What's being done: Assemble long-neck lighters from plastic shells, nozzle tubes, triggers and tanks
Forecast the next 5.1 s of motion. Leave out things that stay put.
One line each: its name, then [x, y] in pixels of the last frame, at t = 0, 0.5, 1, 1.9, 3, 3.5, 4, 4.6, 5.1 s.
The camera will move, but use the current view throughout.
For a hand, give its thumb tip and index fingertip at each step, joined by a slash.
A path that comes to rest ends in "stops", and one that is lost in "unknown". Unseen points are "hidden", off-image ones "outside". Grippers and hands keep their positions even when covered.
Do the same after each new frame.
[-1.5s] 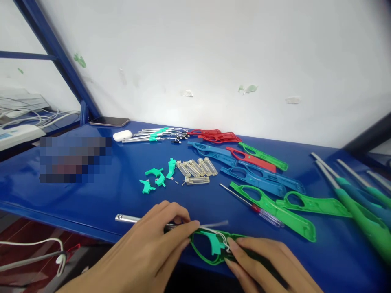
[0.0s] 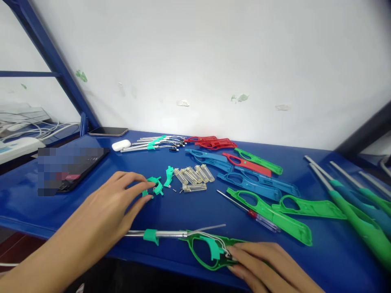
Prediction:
left hand: [153, 195]/[156, 188] [157, 187]/[161, 186] [157, 184]/[164, 187] [161, 185]/[168, 187] [172, 178]/[176, 182] [173, 183]/[172, 179] [170, 182]/[173, 173] [169, 186]/[171, 188] [166, 187]/[161, 197]

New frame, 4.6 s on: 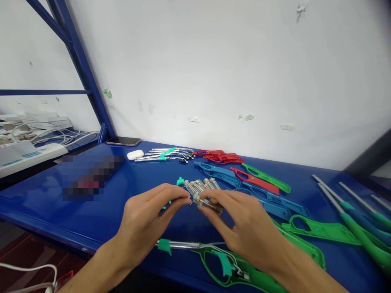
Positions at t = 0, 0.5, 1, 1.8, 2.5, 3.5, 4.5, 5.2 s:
clear plastic fuel tank: [210, 205] [210, 204] [209, 206] [205, 213] [205, 214] [265, 260] [261, 260] [257, 260]
left hand: [186, 197]/[189, 199] [185, 198]/[180, 207] [186, 197]/[174, 211] [172, 203]/[169, 226] [170, 203]/[168, 228] [228, 239]/[235, 255] [234, 247]/[241, 261] [237, 244]/[243, 262]
right hand: [203, 208]/[199, 201] [203, 208]/[198, 201] [203, 210]/[197, 201] [200, 216]/[190, 207] [200, 222]/[191, 222] [271, 259]/[254, 255] [267, 258]/[251, 251] [267, 263]/[250, 251]

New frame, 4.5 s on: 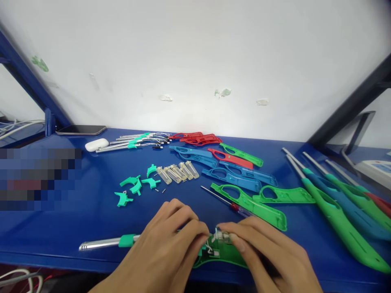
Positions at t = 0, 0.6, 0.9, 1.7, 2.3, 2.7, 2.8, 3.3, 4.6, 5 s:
left hand: [203, 230]/[210, 242] [203, 229]/[211, 243] [204, 232]/[212, 244] [200, 233]/[209, 250] [186, 229]/[202, 213] [154, 237]/[170, 233] [154, 237]/[174, 234] [148, 238]/[175, 240] [163, 241]/[193, 234] [171, 236]/[192, 239]

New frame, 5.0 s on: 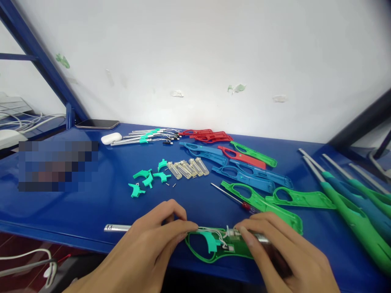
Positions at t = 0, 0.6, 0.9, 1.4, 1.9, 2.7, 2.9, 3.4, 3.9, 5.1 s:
left hand: [181, 228]/[202, 233] [173, 230]/[201, 232] [166, 236]/[201, 230] [168, 236]/[203, 231] [163, 239]/[201, 230] [173, 247]/[223, 230] [177, 247]/[222, 232] [177, 247]/[222, 230] [176, 248]/[222, 230] [177, 241]/[224, 232]

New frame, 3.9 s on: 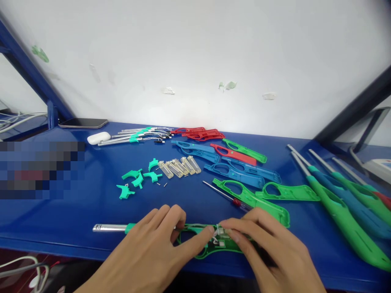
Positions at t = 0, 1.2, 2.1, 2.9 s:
left hand: [168, 249]/[213, 227] [167, 241]/[215, 229] [166, 246]/[214, 233] [157, 236]/[196, 227]

